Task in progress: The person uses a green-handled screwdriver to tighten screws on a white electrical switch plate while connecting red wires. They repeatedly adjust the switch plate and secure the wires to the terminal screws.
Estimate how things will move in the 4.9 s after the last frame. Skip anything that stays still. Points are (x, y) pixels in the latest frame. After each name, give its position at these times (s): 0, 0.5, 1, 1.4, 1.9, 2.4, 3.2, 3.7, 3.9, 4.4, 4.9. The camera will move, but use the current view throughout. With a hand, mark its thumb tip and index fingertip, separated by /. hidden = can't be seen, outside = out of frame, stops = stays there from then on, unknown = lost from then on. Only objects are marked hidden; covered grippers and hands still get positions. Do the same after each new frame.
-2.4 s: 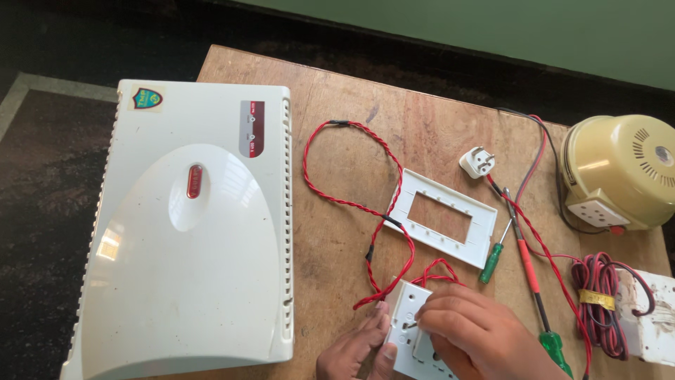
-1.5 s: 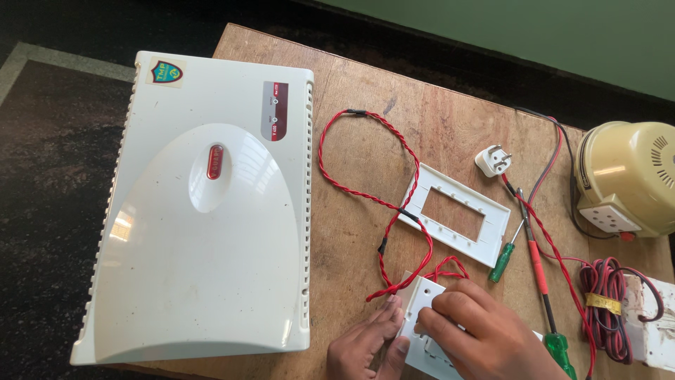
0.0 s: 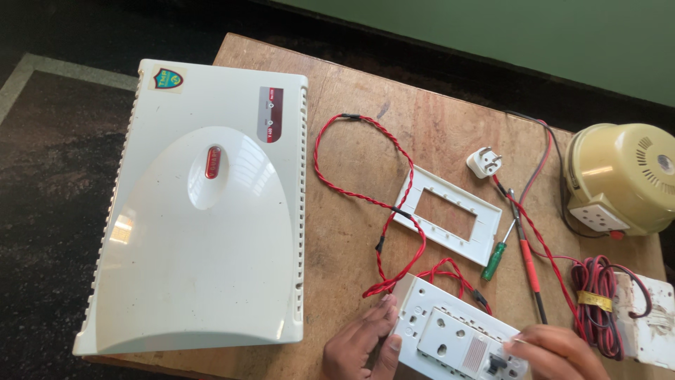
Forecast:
white switch and socket box: (458, 340) (455, 350) (456, 361) (455, 358) (484, 369) (477, 371) (460, 354) (459, 350) (460, 349) (450, 342) (459, 346)
left hand: (394, 333)/(392, 313) outside/(403, 326) outside/(405, 303) outside/(405, 304) (446, 369)/(461, 328) (432, 363)/(453, 326) (393, 378)/(408, 308) (389, 371)/(401, 307) (382, 347)/(399, 309) (386, 336)/(402, 304) (389, 338)/(405, 309)
right hand: (514, 346)/(512, 335) outside/(458, 302) outside/(475, 316) outside/(478, 317) outside/(516, 331) (499, 379)/(501, 346) (471, 362)/(463, 326) (500, 363)/(491, 313) (503, 368)/(490, 306) (481, 350)/(473, 312) (485, 343)/(482, 310)

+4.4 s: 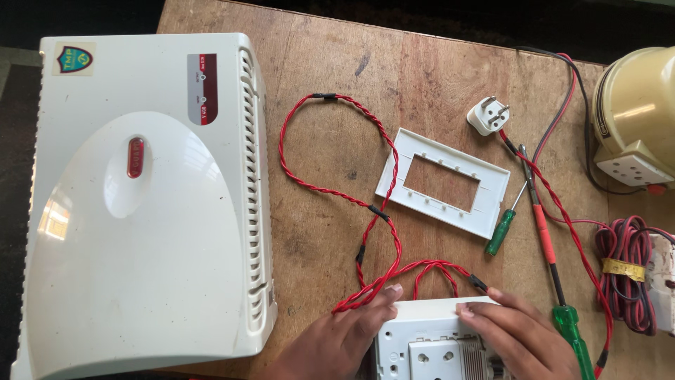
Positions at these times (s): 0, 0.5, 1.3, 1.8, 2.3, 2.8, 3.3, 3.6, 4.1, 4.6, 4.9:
white switch and socket box: (443, 344) (452, 352) outside outside outside outside outside outside (454, 377) outside (516, 367)
left hand: (372, 335)/(388, 301) (375, 338)/(390, 309) outside/(431, 343) outside outside/(465, 368) outside/(467, 372) outside/(464, 362) outside/(467, 364) outside/(449, 346) outside/(423, 345) (424, 351)/(413, 290)
right hand: (481, 353)/(472, 309) (484, 349)/(480, 311) outside/(514, 348) outside/(509, 369) (498, 369)/(492, 342) (503, 367)/(492, 342) (499, 365)/(493, 341) (501, 365)/(489, 338) (497, 363)/(487, 338) outside/(517, 375) outside/(475, 365)

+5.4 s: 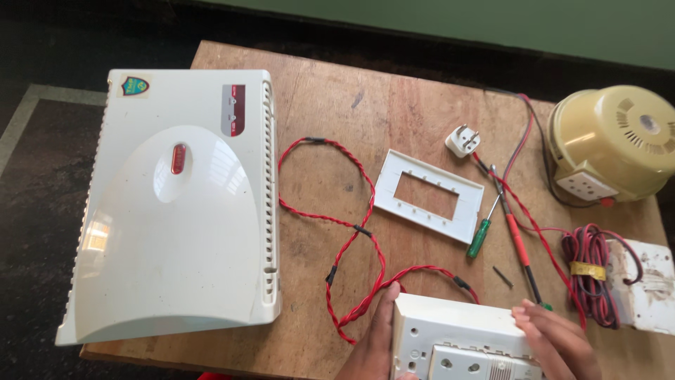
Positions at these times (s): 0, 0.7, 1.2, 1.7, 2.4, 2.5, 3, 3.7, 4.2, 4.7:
white switch and socket box: (464, 343) (457, 348) (463, 344) (462, 349) (469, 356) (470, 356) (462, 355) (452, 361) (448, 355) (458, 351)
long metal screw: (503, 277) (503, 277) (503, 277) (503, 277) (503, 277) (503, 277) (503, 277) (503, 277) (478, 328) outside
left hand: (423, 377)/(390, 288) (429, 378)/(388, 288) (423, 374)/(395, 291) (415, 377)/(391, 292) outside/(387, 297) outside/(387, 296) outside/(389, 293) (387, 374)/(377, 293) (381, 368)/(376, 297) (403, 377)/(373, 291)
right hand: (523, 341)/(527, 316) (518, 349)/(514, 341) (530, 345)/(522, 331) (515, 342)/(514, 329) (556, 365)/(542, 347) (555, 367)/(544, 346) (541, 363)/(532, 343) (566, 305)/(565, 276) (506, 287)/(514, 281) outside

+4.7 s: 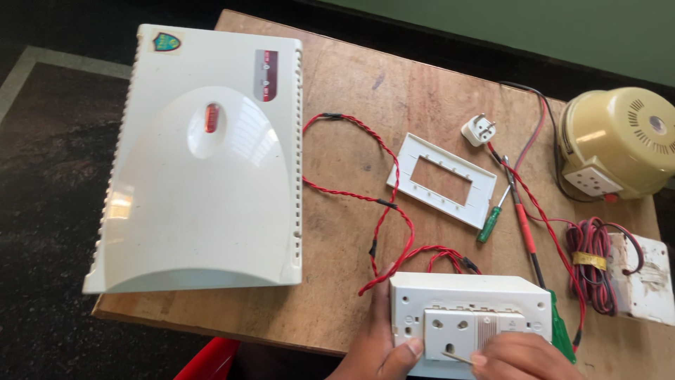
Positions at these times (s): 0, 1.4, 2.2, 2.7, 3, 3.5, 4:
white switch and socket box: (469, 322) (474, 320) (477, 319) (460, 287) (461, 282) stops
long metal screw: (457, 357) (411, 340) (415, 342) (424, 293) hidden hidden hidden
left hand: (417, 343)/(388, 267) (428, 343)/(386, 269) (429, 341)/(390, 270) (429, 294)/(390, 238) (427, 290)/(388, 236) (431, 288)/(388, 239) (433, 286)/(387, 238)
right hand: (481, 379)/(487, 363) (436, 367)/(422, 336) (434, 365)/(431, 328) (447, 310)/(436, 286) (432, 298)/(450, 293) (459, 313)/(437, 285) (448, 307)/(433, 279)

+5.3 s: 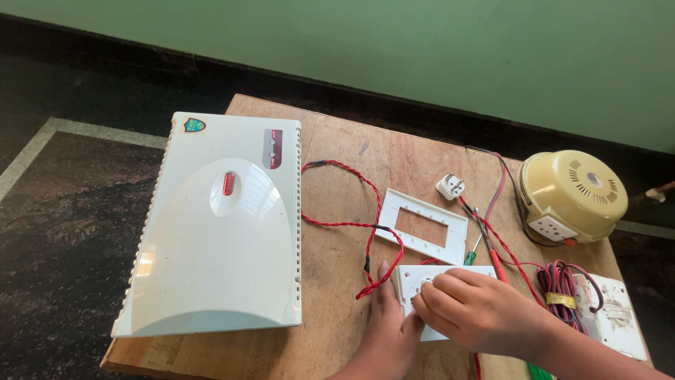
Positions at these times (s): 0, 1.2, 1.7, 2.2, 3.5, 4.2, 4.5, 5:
white switch and socket box: (444, 302) (444, 305) (438, 310) (443, 315) (477, 294) stops
large green-handled screwdriver with red sleeve: (508, 292) (508, 292) (508, 292) (508, 292) (650, 280) (625, 267) (614, 261) (576, 273)
twisted red wire: (382, 227) (382, 227) (378, 220) (382, 211) stops
left hand: (424, 308)/(380, 267) (417, 313)/(378, 268) (397, 276)/(386, 257) (409, 371)/(394, 253) (500, 320)/(506, 254) (534, 285)/(539, 274) (493, 279)/(514, 272) (480, 283)/(496, 276)
right hand: (438, 316)/(419, 297) (431, 364)/(431, 262) (439, 355)/(421, 267) (515, 354)/(529, 336) outside outside/(646, 274) outside/(647, 214) (656, 280)/(639, 234)

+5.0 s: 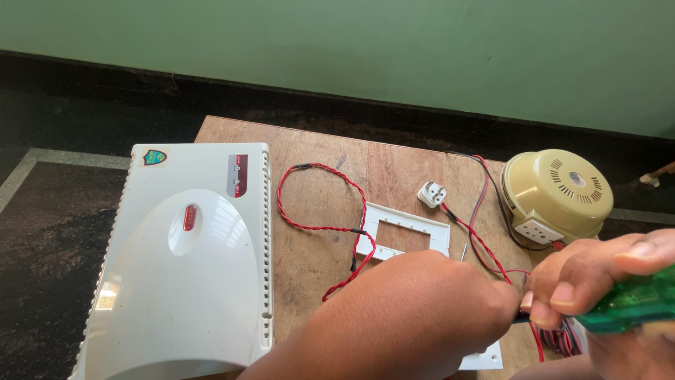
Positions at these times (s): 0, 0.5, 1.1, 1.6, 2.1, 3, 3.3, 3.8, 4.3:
large green-handled screwdriver with red sleeve: (559, 315) (557, 315) (555, 316) (555, 318) (543, 326) (517, 320) (512, 333) (514, 330) (490, 305)
left hand: (453, 327)/(471, 318) (456, 330)/(470, 319) (456, 334)/(475, 324) (456, 332)/(475, 324) (451, 340)/(483, 327) (449, 345)/(453, 327) (444, 349)/(449, 328) (443, 344)/(454, 322) (428, 326)/(442, 315)
right hand: (651, 324)/(630, 264) (642, 316)/(624, 257) (648, 326)/(627, 259) (646, 325)/(623, 258) (598, 349)/(619, 265) (607, 338)/(566, 257) (584, 349)/(549, 280) (558, 326)/(567, 256) outside/(645, 316)

